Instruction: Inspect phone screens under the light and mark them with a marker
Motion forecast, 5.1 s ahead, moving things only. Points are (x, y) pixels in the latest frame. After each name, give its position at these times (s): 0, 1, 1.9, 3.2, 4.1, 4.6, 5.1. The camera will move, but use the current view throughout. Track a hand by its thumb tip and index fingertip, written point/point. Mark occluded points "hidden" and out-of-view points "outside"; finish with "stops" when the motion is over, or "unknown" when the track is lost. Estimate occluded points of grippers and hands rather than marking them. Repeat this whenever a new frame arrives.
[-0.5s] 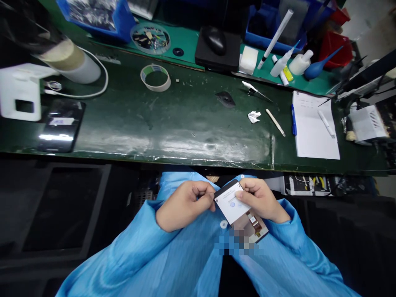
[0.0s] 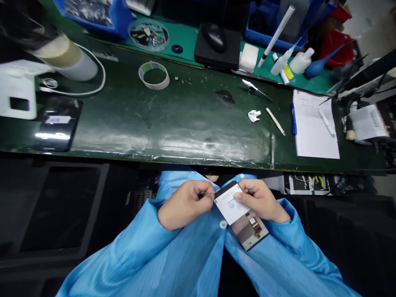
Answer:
phone screen panel with white label: (241, 215) (240, 213) (241, 212) (229, 198) (217, 184) (223, 184) (223, 185)
left hand: (214, 199)/(208, 207) (213, 198)/(210, 204) (217, 192)/(213, 205) (231, 188)/(233, 187) (209, 182)/(224, 173) (222, 190)/(227, 169) (227, 191)/(228, 167)
right hand: (233, 195)/(244, 200) (232, 193)/(239, 199) (234, 190)/(239, 198) (237, 183)/(231, 187) (236, 177)/(233, 179) (231, 179)/(230, 184) (234, 180)/(234, 183)

